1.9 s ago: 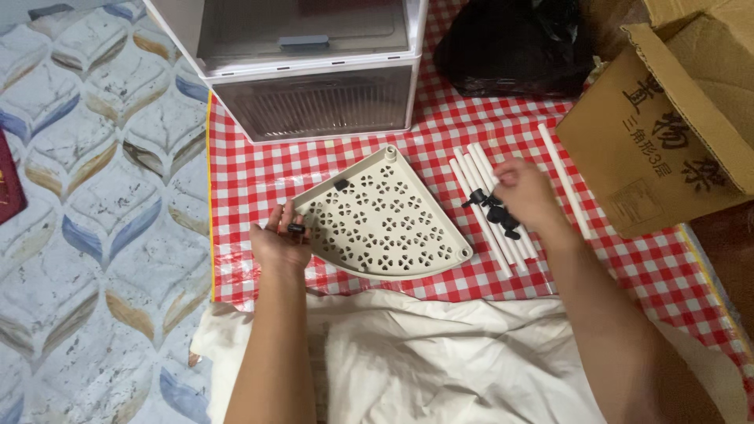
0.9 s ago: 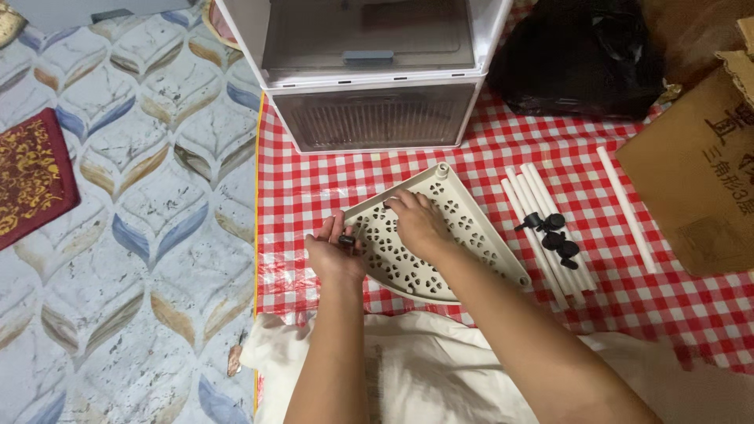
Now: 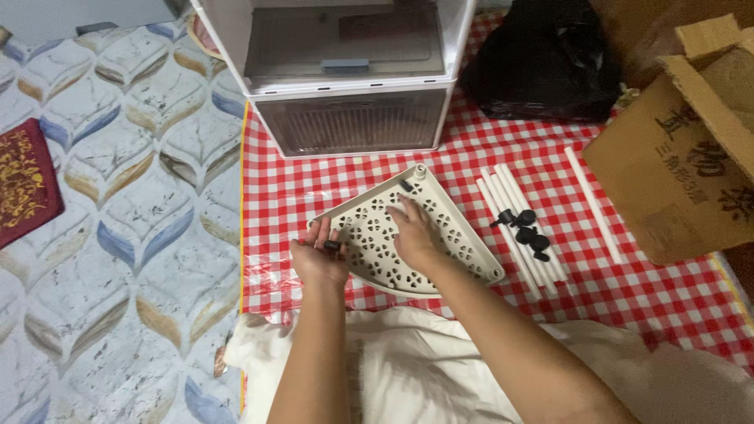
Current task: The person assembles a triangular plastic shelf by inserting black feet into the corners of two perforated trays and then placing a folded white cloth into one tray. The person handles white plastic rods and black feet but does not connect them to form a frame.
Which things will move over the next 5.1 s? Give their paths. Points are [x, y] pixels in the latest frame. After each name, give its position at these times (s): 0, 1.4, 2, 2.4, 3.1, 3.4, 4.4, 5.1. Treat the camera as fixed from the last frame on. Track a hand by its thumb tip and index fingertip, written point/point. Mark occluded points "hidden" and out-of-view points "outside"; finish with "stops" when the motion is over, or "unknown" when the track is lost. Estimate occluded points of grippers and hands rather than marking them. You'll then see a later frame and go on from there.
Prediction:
small black plastic foot: [406, 185] [414, 207] [555, 233] [564, 275] stops
small black plastic foot: [332, 245] [338, 239] [338, 248] [338, 253] [363, 248] [426, 269] hidden hidden
left hand: [291, 243]/[319, 220] [298, 234]/[326, 214] [300, 238]/[329, 223] [300, 243]/[330, 228] [329, 231]/[359, 227] [390, 246]/[429, 244] [393, 262]/[411, 258] [377, 266]/[397, 260]
right hand: [399, 239]/[390, 209] [415, 216]/[416, 198] [549, 235]/[541, 225] [550, 269]/[548, 246] [545, 222]/[553, 193] [487, 257]/[477, 238] [513, 239]/[517, 232] [532, 272]/[542, 264]

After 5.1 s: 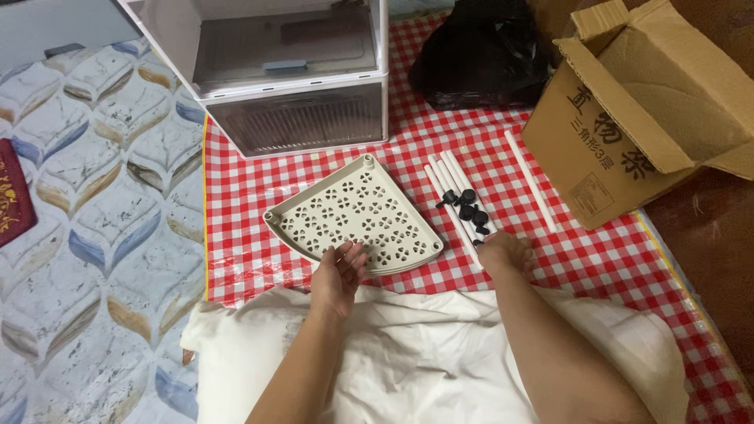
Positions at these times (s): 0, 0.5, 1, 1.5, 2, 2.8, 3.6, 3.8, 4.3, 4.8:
cream perforated triangular tray: [357, 219] [357, 219] [357, 219] [357, 219] [357, 219] [346, 193] [281, 231] [276, 220] [239, 221] [239, 221]
left hand: [330, 249]/[349, 244] [330, 250]/[350, 243] [330, 251]/[350, 244] [376, 273]/[375, 254] [379, 267]/[378, 262] [365, 251]/[360, 245] [319, 248]/[315, 244] [303, 236]/[297, 241] [332, 262]/[334, 233] [359, 291]/[360, 261]
right hand: [479, 249]/[489, 242] [483, 245]/[488, 238] [483, 243]/[498, 236] [443, 249]/[440, 232] [433, 259]/[442, 229] [435, 251]/[441, 244] [448, 261]/[466, 242] [450, 259]/[465, 242] [453, 258]/[462, 241] [460, 247]/[460, 239]

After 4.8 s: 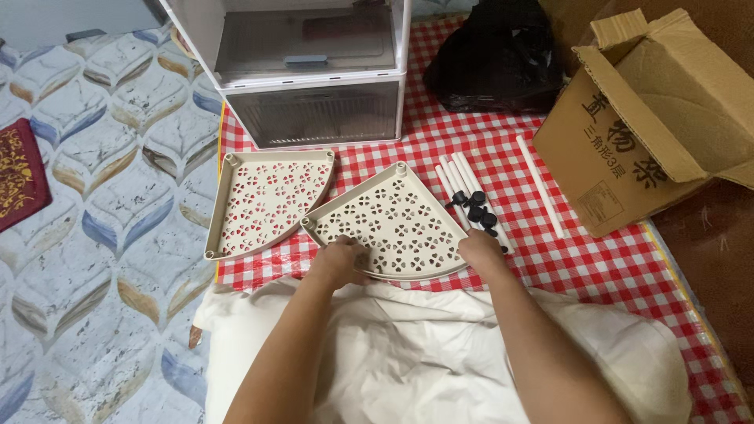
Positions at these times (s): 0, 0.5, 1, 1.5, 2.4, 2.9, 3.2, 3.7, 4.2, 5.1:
cream perforated triangular tray: [386, 226] [396, 199] [347, 177] [372, 189] [267, 161] [260, 201] stops
cream perforated triangular tray: hidden [421, 245] [421, 245] [421, 245] [421, 245] [421, 245] [421, 245] [378, 227] [389, 219] [369, 185]
left hand: [365, 282]/[366, 253] [363, 235]/[357, 224] [280, 198]/[309, 187] [324, 200]/[337, 196] [294, 210]/[285, 194] [281, 229]/[278, 226] [309, 230]/[302, 214] [379, 270]/[384, 265] [385, 263]/[400, 257] [314, 198]/[334, 190]
right hand: [466, 244]/[466, 237] [501, 193]/[473, 209] [465, 193]/[465, 195] [436, 206]/[461, 179] [437, 244]/[439, 235] [438, 277]/[434, 263] [445, 279]/[434, 263] [446, 264]/[451, 250] [482, 195]/[480, 208] [455, 191]/[456, 180]

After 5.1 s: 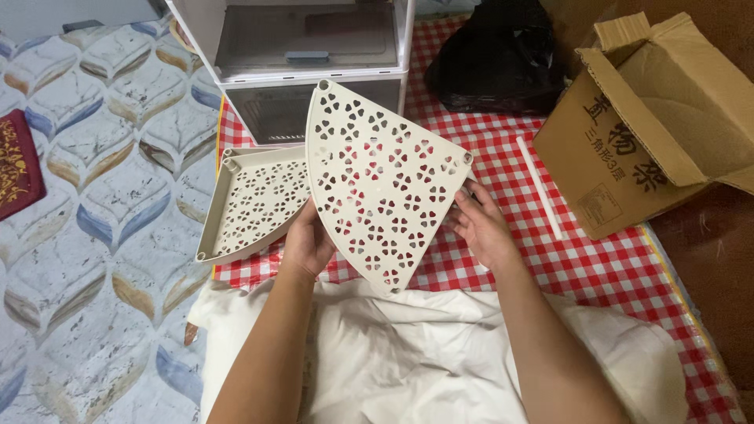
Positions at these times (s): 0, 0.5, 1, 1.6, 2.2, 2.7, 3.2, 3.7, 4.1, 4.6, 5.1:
cream perforated triangular tray: [379, 183] [381, 185] [381, 185] [320, 169] [332, 167] [334, 169] [334, 172] [335, 167] [338, 163] [336, 156] [338, 162]
small black plastic foot: [482, 240] [482, 240] [482, 240] [482, 240] [478, 242] [421, 213] [401, 230] [399, 229] [403, 233] [403, 233] [403, 225]
left hand: [317, 195]/[336, 187] [308, 193]/[330, 191] [326, 196]/[334, 192] [287, 193]/[283, 192] [292, 192]/[296, 189] [293, 190]/[298, 191] [291, 193]/[298, 193] [291, 191]/[301, 194] [292, 189]/[303, 188] [295, 191]/[305, 189] [289, 192]/[310, 186]
right hand: [459, 191]/[459, 179] [457, 193]/[459, 183] [472, 192]/[471, 187] [490, 246]/[483, 234] [482, 236]/[486, 233] [425, 223]/[428, 209] [409, 237]/[406, 224] [408, 228]/[411, 216] [406, 229]/[399, 231] [404, 234]/[400, 226] [406, 238]/[403, 217]

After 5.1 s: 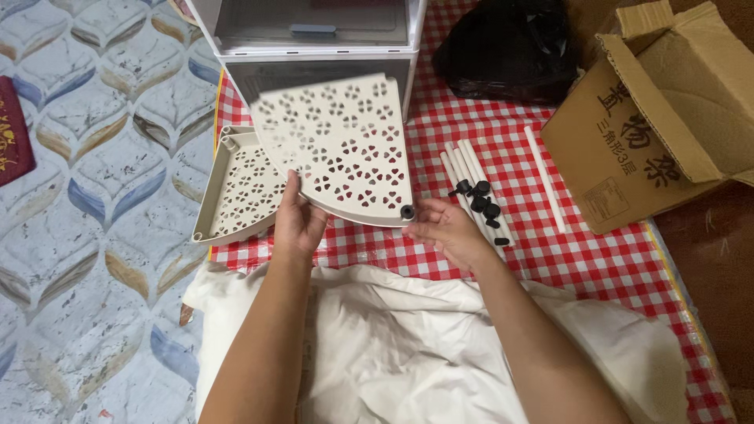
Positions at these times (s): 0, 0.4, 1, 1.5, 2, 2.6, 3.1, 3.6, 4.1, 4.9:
cream perforated triangular tray: [342, 145] [355, 167] [349, 160] [346, 132] [375, 142] [369, 144] [370, 161] [363, 170] [363, 172] [378, 198]
small black plastic foot: [408, 212] [415, 200] [420, 220] [424, 204] [427, 185] [398, 215] [407, 223] [397, 240] [401, 241] hidden
left hand: [291, 174]/[311, 169] [305, 176]/[318, 176] [319, 181]/[317, 174] [311, 177]/[314, 170] [336, 186]/[356, 191] [360, 193]/[369, 187] [394, 218]/[373, 191] [405, 267]/[404, 206] [399, 256]/[406, 211] [367, 228]/[366, 214]
right hand: [411, 226]/[408, 204] [421, 212]/[414, 202] [421, 213]/[407, 218] [426, 200]/[416, 200] [438, 194]/[432, 174] [412, 217]/[404, 194] [395, 231]/[413, 197] [387, 250]/[406, 219] [393, 251]/[409, 216] [445, 250]/[443, 218]

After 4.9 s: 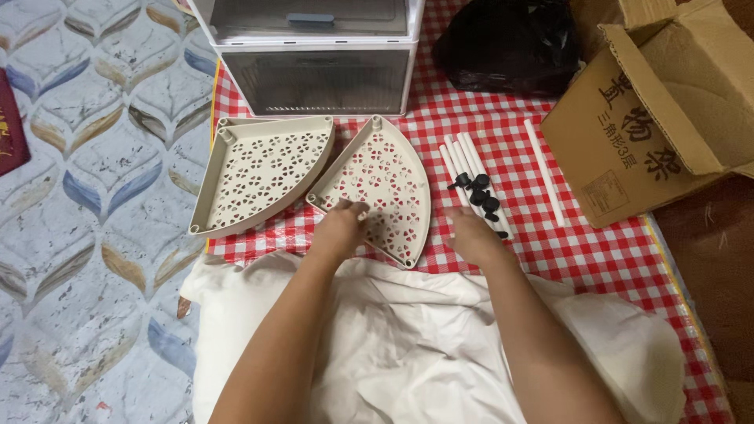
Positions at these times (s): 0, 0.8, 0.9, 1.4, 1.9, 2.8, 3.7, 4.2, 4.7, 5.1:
cream perforated triangular tray: [379, 191] [380, 193] [380, 190] [381, 194] [394, 207] [409, 192] [363, 152] [374, 156] [401, 202] [403, 201]
small black plastic foot: hidden hidden hidden hidden hidden hidden [326, 63] [347, 64] [389, 120] [396, 120]
small black plastic foot: [502, 234] [502, 234] [502, 234] [502, 234] [503, 218] [505, 190] [448, 173] [451, 175] [458, 172] [428, 183]
left hand: [369, 221]/[367, 207] [356, 236]/[366, 227] [352, 238]/[354, 227] [358, 237]/[363, 227] [376, 261]/[375, 234] [393, 235]/[399, 227] [301, 184]/[314, 183] [308, 184]/[321, 184] [336, 206]/[343, 208] [343, 199]/[359, 201]
right hand: [447, 244]/[445, 211] [415, 268]/[440, 264] [428, 260]/[447, 254] [465, 236]/[462, 224] [499, 232]/[512, 220] [501, 196]/[505, 187] [450, 182]/[451, 167] [450, 183]/[453, 166] [460, 179]/[467, 169] [430, 193]/[435, 181]

